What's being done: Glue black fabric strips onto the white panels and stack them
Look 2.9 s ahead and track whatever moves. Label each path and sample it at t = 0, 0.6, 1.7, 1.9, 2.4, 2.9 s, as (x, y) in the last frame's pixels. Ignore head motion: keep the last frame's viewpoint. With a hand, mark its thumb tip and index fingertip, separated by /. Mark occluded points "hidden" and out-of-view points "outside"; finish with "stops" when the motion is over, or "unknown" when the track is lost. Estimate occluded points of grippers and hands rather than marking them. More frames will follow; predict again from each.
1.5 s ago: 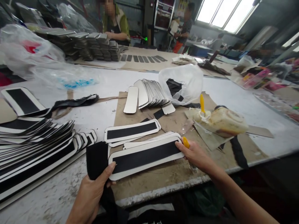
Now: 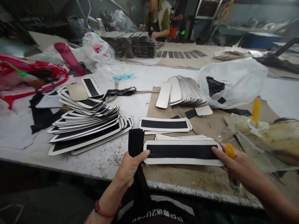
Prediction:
yellow-handled glue brush: (232, 160) (230, 154) (228, 154) (228, 153) (228, 166) (230, 155)
bunch of black fabric strips: (136, 149) (136, 145) (137, 144) (137, 144) (137, 145) (136, 139)
white panel with black stripe: (182, 152) (173, 151) (173, 151) (174, 151) (178, 151) (177, 147)
left hand: (151, 151)/(147, 151) (150, 148)/(144, 148) (153, 149)/(146, 148) (153, 149)/(146, 150) (151, 147)/(148, 157) (150, 142)/(148, 147)

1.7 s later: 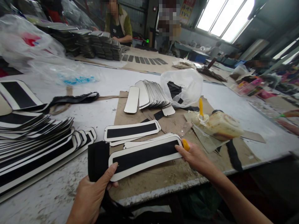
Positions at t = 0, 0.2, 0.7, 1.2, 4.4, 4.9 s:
yellow-handled glue brush: (186, 147) (186, 147) (187, 158) (187, 148) hidden (163, 151)
bunch of black fabric strips: (99, 163) (99, 164) (97, 165) (95, 159) (117, 161) (116, 161)
white panel with black stripe: (146, 157) (146, 157) (149, 156) (148, 150) (124, 133) (124, 133)
left hand: (119, 163)/(113, 164) (119, 164)/(113, 166) (115, 163)/(114, 176) (114, 156)/(114, 163) (127, 160)/(125, 166) (127, 161)/(124, 169)
right hand: (177, 145)/(179, 150) (176, 145)/(180, 150) (179, 141)/(183, 147) (174, 134)/(178, 143) unknown

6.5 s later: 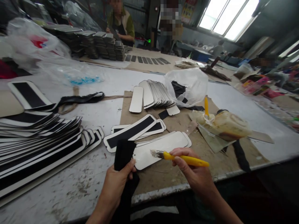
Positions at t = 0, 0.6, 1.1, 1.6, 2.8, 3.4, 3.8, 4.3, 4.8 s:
yellow-handled glue brush: (179, 158) (164, 158) (202, 144) (224, 151) (227, 158) (147, 148) (142, 148) (146, 150) (188, 138)
bunch of black fabric strips: (124, 159) (124, 159) (124, 158) (112, 158) (144, 199) (126, 156) (124, 153) stops
black fabric strip: hidden hidden hidden hidden (205, 189) (165, 160) (161, 156) (161, 157) (160, 149)
left hand: (137, 159)/(133, 169) (136, 160)/(133, 169) (137, 159)/(133, 166) (130, 157)/(124, 164) (154, 202)/(150, 210) (138, 159)/(134, 164) (135, 156)/(132, 162) (136, 155)/(130, 164) (137, 155)/(130, 169)
right hand: (174, 159)/(171, 158) (167, 155)/(164, 156) (197, 144)/(195, 142) (220, 147)/(213, 147) (208, 150)/(207, 153) (143, 155)/(150, 156) (140, 153)/(144, 153) (148, 154)/(151, 152) (178, 140)/(181, 141)

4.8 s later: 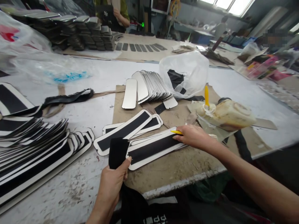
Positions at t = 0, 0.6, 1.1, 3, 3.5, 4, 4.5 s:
yellow-handled glue brush: (187, 134) (189, 133) (193, 129) (202, 155) (192, 144) (157, 103) (170, 132)
bunch of black fabric strips: (118, 154) (118, 154) (113, 156) (99, 170) (91, 167) (73, 150) (118, 151)
white rounded panel: (156, 147) (156, 147) (156, 147) (153, 158) (148, 149) (124, 129) (119, 131)
black fabric strip: (156, 147) (156, 148) (154, 149) (153, 158) (148, 149) (124, 129) (119, 131)
left hand: (131, 156)/(124, 171) (133, 154)/(127, 168) (131, 157)/(123, 166) (119, 171)/(110, 178) (110, 163)/(98, 182) (92, 145)/(89, 157) (127, 152)/(124, 158)
right hand: (176, 136)/(179, 136) (173, 137)/(178, 135) (184, 128)/(187, 131) (188, 147)/(189, 147) (174, 131)/(182, 140) (147, 102)/(158, 109) (175, 120)/(165, 132)

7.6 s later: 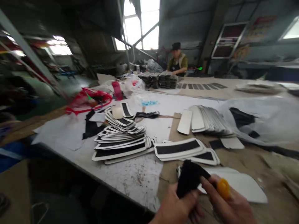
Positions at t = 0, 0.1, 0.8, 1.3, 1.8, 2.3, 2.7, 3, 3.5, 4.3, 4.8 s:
yellow-handled glue brush: (236, 194) (234, 193) (274, 189) (199, 168) (196, 167) (248, 185) (271, 190) (270, 189) (274, 186) outside (298, 208)
bunch of black fabric strips: (188, 179) (187, 183) (166, 172) (177, 165) (178, 163) (179, 162) (178, 163) (177, 163) (179, 162) (170, 161) (167, 161)
white rounded panel: (229, 182) (229, 182) (229, 182) (229, 182) (229, 182) (229, 182) (229, 182) (229, 182) (229, 182) (229, 180) (218, 177)
black fabric strip: (202, 172) (206, 179) outside (218, 192) (217, 190) (217, 183) (215, 180) (214, 182) (216, 180) (229, 181) (218, 178)
left hand: (202, 191)/(201, 196) (201, 193)/(204, 206) (183, 181)/(177, 181) (189, 175)/(181, 177) (190, 173)/(182, 176) (190, 173)/(182, 176) (190, 174)/(179, 178) (190, 174)/(179, 177) (193, 173)/(181, 178) (187, 169)/(177, 165) (180, 167)/(174, 175)

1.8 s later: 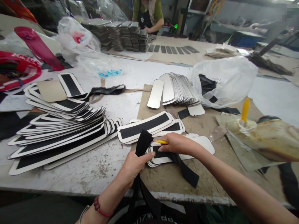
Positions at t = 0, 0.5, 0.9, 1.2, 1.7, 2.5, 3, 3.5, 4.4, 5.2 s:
yellow-handled glue brush: (163, 142) (202, 148) (216, 145) (215, 144) (218, 141) (243, 160) (235, 162) (228, 161) (233, 170) (218, 164)
bunch of black fabric strips: (143, 145) (144, 144) (144, 144) (144, 144) (145, 143) (134, 146) (126, 149) (118, 153) (121, 152) (122, 150)
white rounded panel: (183, 148) (183, 148) (183, 148) (183, 148) (183, 148) (189, 150) (180, 153) (169, 158) (176, 160) (176, 154)
black fabric strip: (178, 160) (179, 154) (178, 150) (178, 151) (179, 149) (189, 150) (180, 153) (169, 157) (175, 159) (176, 154)
left hand: (155, 152)/(148, 157) (156, 151)/(148, 155) (156, 151)/(145, 159) (156, 151)/(146, 157) (158, 150)/(147, 158) (151, 151)/(144, 145) (142, 154)/(136, 161) (139, 158)/(133, 157) (142, 160)/(137, 151) (139, 154)/(137, 146)
right hand: (160, 151)/(165, 149) (193, 151)/(198, 155) (199, 144)/(203, 143) (198, 144)/(201, 143) (211, 142)/(213, 143) (223, 145)/(226, 151) (218, 146)/(221, 154) (210, 149)/(215, 156) (222, 151)/(218, 157) (210, 145)/(211, 151)

